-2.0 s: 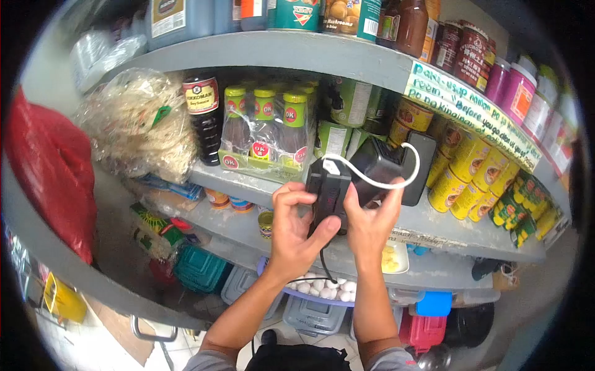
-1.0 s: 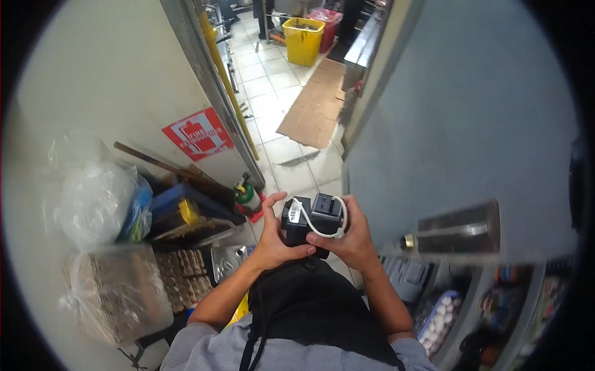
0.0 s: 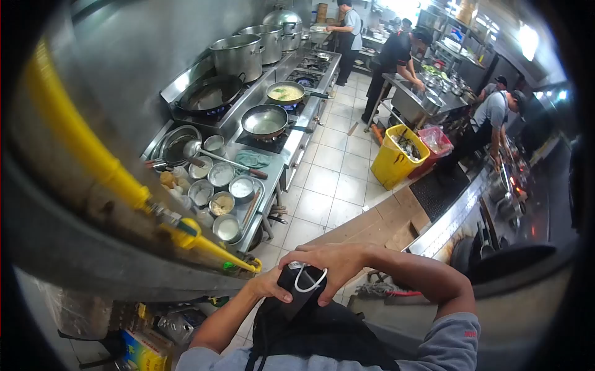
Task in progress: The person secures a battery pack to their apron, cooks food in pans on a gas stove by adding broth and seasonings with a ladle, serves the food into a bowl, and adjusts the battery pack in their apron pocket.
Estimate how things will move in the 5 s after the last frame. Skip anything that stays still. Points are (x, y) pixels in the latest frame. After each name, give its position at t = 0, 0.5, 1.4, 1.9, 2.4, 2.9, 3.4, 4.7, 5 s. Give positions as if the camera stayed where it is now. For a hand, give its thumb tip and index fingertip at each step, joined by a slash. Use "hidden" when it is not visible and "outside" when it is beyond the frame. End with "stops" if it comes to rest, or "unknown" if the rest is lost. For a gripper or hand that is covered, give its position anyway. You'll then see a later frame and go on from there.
black battery pack with white cable: (301, 288) (373, 149) (404, 108) (395, 122) (419, 139) (435, 152) (436, 158) (429, 153) (433, 157)
left hand: (290, 297)/(309, 268) (369, 146)/(383, 140) (440, 131)/(438, 132) outside (379, 156)/(374, 156) (398, 145)/(400, 142) (418, 145)/(419, 144) (429, 141)/(431, 143) (430, 145)/(432, 145)
right hand: (325, 299)/(282, 262) (388, 157)/(374, 130) (409, 107)/(407, 104) (398, 122)/(394, 121) (425, 141)/(423, 138) (440, 150)/(435, 151) (438, 154)/(438, 162) (427, 148)/(426, 152) (436, 158)/(437, 166)

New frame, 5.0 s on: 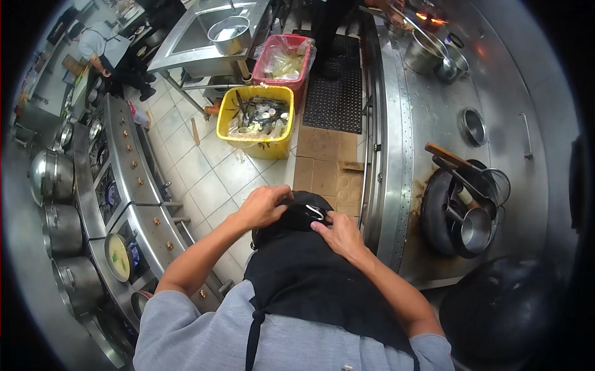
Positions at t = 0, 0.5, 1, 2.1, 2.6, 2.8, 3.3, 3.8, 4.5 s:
black battery pack with white cable: (309, 214) (296, 218) (316, 223) (268, 234) hidden hidden hidden (256, 312) (237, 348)
left hand: (284, 204)/(289, 196) (266, 234)/(263, 217) (267, 265)/(262, 263) (253, 285)/(252, 279) (240, 275)/(240, 270) (238, 276)/(237, 271) (234, 298)/(234, 295) (265, 317)/(251, 309) (241, 347)/(234, 352)
right hand: (315, 221)/(327, 219) (301, 223)/(300, 204) (295, 241)/(286, 232) (239, 276)/(243, 265) (236, 269)/(245, 261) (239, 267)/(246, 258) (237, 276)/(242, 266) (249, 307)/(243, 297) (224, 334)/(222, 331)

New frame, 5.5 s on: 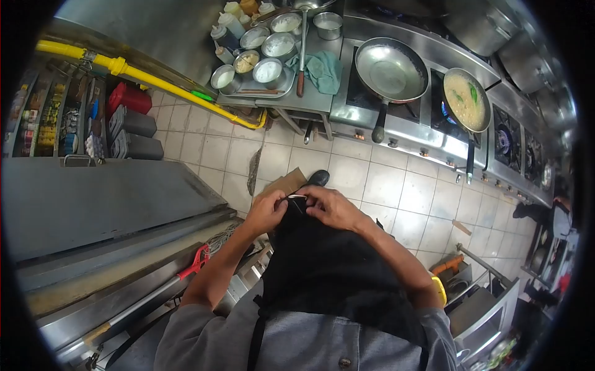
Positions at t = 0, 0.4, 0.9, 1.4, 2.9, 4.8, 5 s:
black battery pack with white cable: (297, 201) (303, 216) (299, 220) hidden hidden hidden hidden
long metal ladle with wooden grip: (304, 42) (304, 42) (304, 42) (304, 42) (303, 41) (494, 128) (498, 138)
left hand: (286, 200)/(283, 196) (294, 213)/(292, 208) (289, 222)/(289, 217) (278, 219)/(276, 213) (323, 141)/(322, 134) (461, 150)/(453, 155) (457, 146)/(447, 147)
right hand: (306, 211)/(302, 197) (302, 228)/(313, 215) (299, 225)/(307, 216) (300, 232)/(303, 224) (295, 73)/(305, 72) (497, 163)/(496, 159) (481, 164)/(479, 163)

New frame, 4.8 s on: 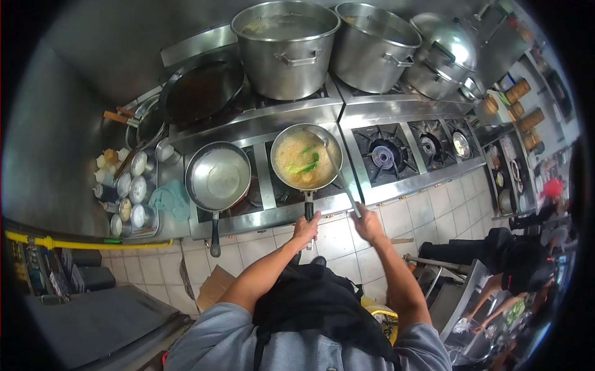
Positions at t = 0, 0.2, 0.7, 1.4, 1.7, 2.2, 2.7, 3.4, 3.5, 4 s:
long metal ladle with wooden grip: (338, 173) (347, 183) (373, 218) (492, 200) (518, 199) (540, 174) (540, 168) (551, 164) (554, 166) (559, 175)
gray soup pan with black handle: (307, 157) (302, 158) (315, 162) (441, 170) (483, 172) (515, 166) (522, 155) (527, 161) (530, 163) (543, 172)
left hand: (316, 212)/(311, 220) (307, 212)/(302, 215) (302, 224)/(295, 227) (426, 223)/(416, 224) (471, 211)/(465, 210) (507, 183)/(503, 181) (515, 167)/(512, 165) (527, 174)/(525, 173) (530, 175)/(528, 174) (541, 179)/(540, 179)
right hand: (351, 211)/(353, 203) (332, 222)/(330, 222) (357, 247)/(360, 240) (463, 244)/(463, 239) (494, 234)/(492, 230) (522, 204)/(520, 203) (530, 193)/(527, 194) (540, 183)/(537, 181) (542, 184)/(539, 182) (553, 191)/(551, 190)

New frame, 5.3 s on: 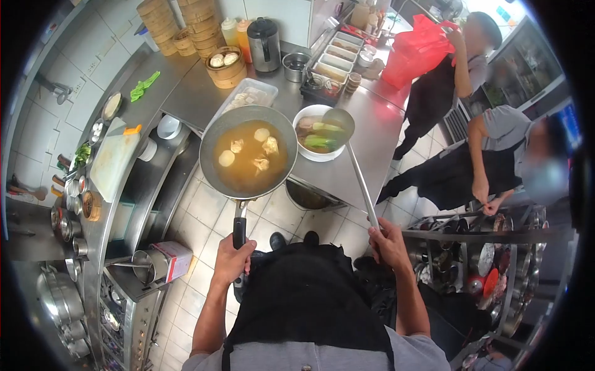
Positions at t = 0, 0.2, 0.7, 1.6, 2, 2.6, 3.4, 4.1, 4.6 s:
long metal ladle with wooden grip: (358, 172) (355, 173) (297, 167) (239, 203) (294, 168) (334, 156) (306, 129) (251, 150) (309, 135)
gray soup pan with black handle: (248, 152) (247, 151) (231, 153) (230, 146) (256, 123) (258, 109) (252, 98) (251, 92) (270, 111)
left hand: (254, 241)/(249, 245) (251, 239)/(246, 245) (235, 240)/(229, 245) (228, 237)/(223, 241) (243, 212)/(236, 216) (222, 184)/(216, 188) (215, 173)/(209, 175) (224, 171)/(218, 175) (262, 203)/(257, 207)
right hand: (371, 226)/(367, 219) (366, 233)/(372, 217) (333, 227)/(335, 203) (283, 252)/(272, 248) (330, 236)/(315, 228) (328, 207)/(324, 203) (298, 211)/(312, 193) (261, 213)/(261, 208) (361, 189)/(342, 188)

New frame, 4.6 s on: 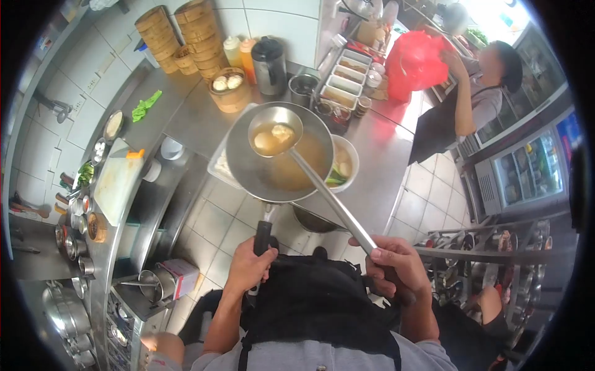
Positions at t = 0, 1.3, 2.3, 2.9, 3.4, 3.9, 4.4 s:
long metal ladle with wooden grip: (324, 190) (379, 194) (353, 225) (388, 200) (384, 198) (373, 232) (363, 260)
gray soup pan with black handle: (280, 152) (283, 168) (279, 171) (284, 209) (283, 248) (281, 268) (286, 263)
left hand: (275, 248)/(269, 251) (291, 264)/(284, 269) (289, 267)/(282, 271) (301, 300)/(297, 304) (297, 334)/(293, 338) (290, 341)/(287, 343) (324, 327)/(321, 330)
right hand: (375, 249)/(355, 243) (401, 253)/(403, 231) (402, 266)/(385, 263) (424, 241)/(409, 236) (394, 247)/(392, 233) (386, 288)/(383, 281) (403, 283)/(397, 278)

